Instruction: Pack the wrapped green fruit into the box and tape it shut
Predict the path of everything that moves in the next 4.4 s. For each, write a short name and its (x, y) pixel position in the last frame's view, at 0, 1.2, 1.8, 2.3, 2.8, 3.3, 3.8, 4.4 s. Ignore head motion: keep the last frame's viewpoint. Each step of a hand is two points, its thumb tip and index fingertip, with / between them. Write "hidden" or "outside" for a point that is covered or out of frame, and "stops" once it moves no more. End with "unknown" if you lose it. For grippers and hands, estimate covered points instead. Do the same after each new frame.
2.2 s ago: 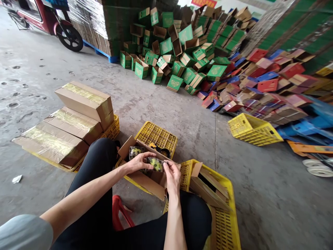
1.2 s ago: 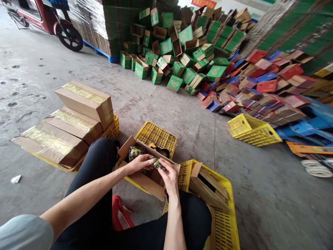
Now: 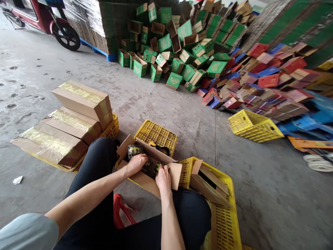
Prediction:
plastic-wrapped green fruit: (152, 167) (154, 165) (160, 167) (158, 169) (161, 170) (168, 170) (164, 170) (162, 172)
plastic-wrapped green fruit: hidden hidden hidden hidden (149, 166) (156, 173) (155, 173) hidden
left hand: (144, 163)/(147, 164) (152, 159)/(152, 156) (151, 171)/(148, 168) (148, 170)/(148, 172) (149, 157)/(150, 159) (153, 164)/(154, 161) (149, 172)/(155, 166) unknown
right hand: (161, 173)/(159, 165) (156, 164)/(156, 159) (158, 167)/(161, 160) (158, 163)/(157, 160) (160, 166)/(161, 162) (166, 162)/(164, 161) (163, 163)/(163, 160) (161, 164)/(161, 159)

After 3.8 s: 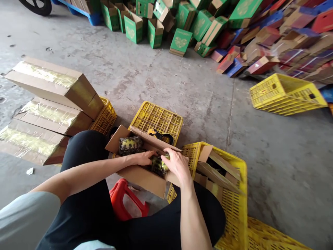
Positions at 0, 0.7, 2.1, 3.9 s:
plastic-wrapped green fruit: (165, 163) (163, 164) (154, 164) (155, 168)
plastic-wrapped green fruit: (130, 144) (130, 144) (128, 152) hidden
plastic-wrapped green fruit: (157, 163) hidden (140, 156) (143, 162)
right hand: (164, 155)/(164, 150) (162, 156)/(162, 149) (144, 153)/(144, 150) (146, 156)/(144, 149)

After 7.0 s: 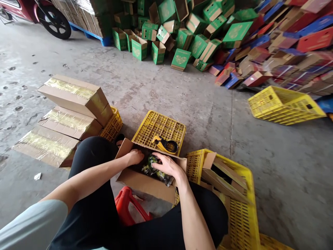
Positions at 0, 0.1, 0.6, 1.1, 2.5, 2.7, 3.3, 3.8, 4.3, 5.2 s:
plastic-wrapped green fruit: (163, 174) (164, 175) (169, 175) (168, 177) (167, 177) (167, 177) (167, 179) (167, 173) (165, 173) (159, 168)
left hand: (141, 158)/(141, 160) (140, 158)/(140, 160) (151, 172)/(151, 154) (142, 163)/(143, 157) unknown
right hand: (154, 164)/(152, 153) (155, 165)/(153, 153) (162, 162)/(161, 153) (162, 161)/(159, 153) (163, 161)/(160, 157) (163, 161)/(160, 159) (163, 163)/(160, 159) (165, 156)/(163, 153) (164, 159)/(164, 158) (164, 159)/(161, 155)

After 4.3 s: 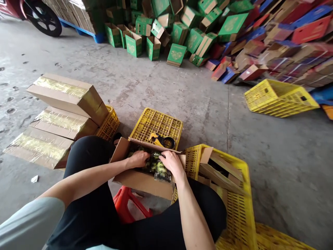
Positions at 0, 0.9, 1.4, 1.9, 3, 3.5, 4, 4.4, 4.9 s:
plastic-wrapped green fruit: (162, 169) (156, 165) (154, 167) (153, 166) (163, 166) (172, 166) (168, 164) (164, 170) (161, 170)
plastic-wrapped green fruit: (152, 162) (146, 163) (143, 161) hidden (151, 164) (154, 156) (154, 156) (154, 158) hidden
left hand: (143, 161)/(148, 159) (147, 161)/(148, 158) (141, 155)/(143, 150) unknown
right hand: (161, 156)/(161, 155) (161, 156)/(158, 152) (155, 161)/(152, 151) (155, 161)/(153, 149) (161, 161)/(161, 156) (172, 158)/(168, 155) (168, 158)/(167, 153) (168, 164)/(164, 164) (165, 169)/(161, 165)

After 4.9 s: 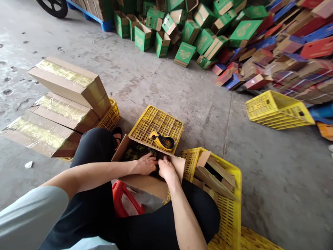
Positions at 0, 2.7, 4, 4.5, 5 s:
plastic-wrapped green fruit: (159, 169) (155, 161) (152, 163) (152, 162) (161, 158)
plastic-wrapped green fruit: (133, 153) (133, 153) (134, 162) hidden hidden
left hand: (153, 169)/(151, 171) (153, 148)/(155, 151) (139, 150)/(139, 149) (146, 155)/(148, 152) (143, 153)/(148, 147)
right hand: (163, 168)/(159, 164) (153, 162)/(155, 145) (157, 154)/(152, 155) (150, 160)/(151, 150) (163, 159)/(161, 148)

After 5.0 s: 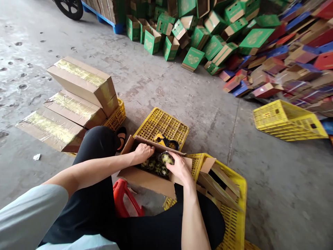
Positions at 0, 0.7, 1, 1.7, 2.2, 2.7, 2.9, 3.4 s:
plastic-wrapped green fruit: (166, 161) (158, 165) (157, 164) (154, 162) (156, 164) (159, 165) stops
left hand: (148, 155)/(152, 149) (148, 152)/(147, 154) (147, 151)/(146, 154) (148, 152)/(148, 151) (142, 156)/(147, 151) (143, 158)/(146, 153) (148, 158)/(150, 154) (148, 160)/(145, 158)

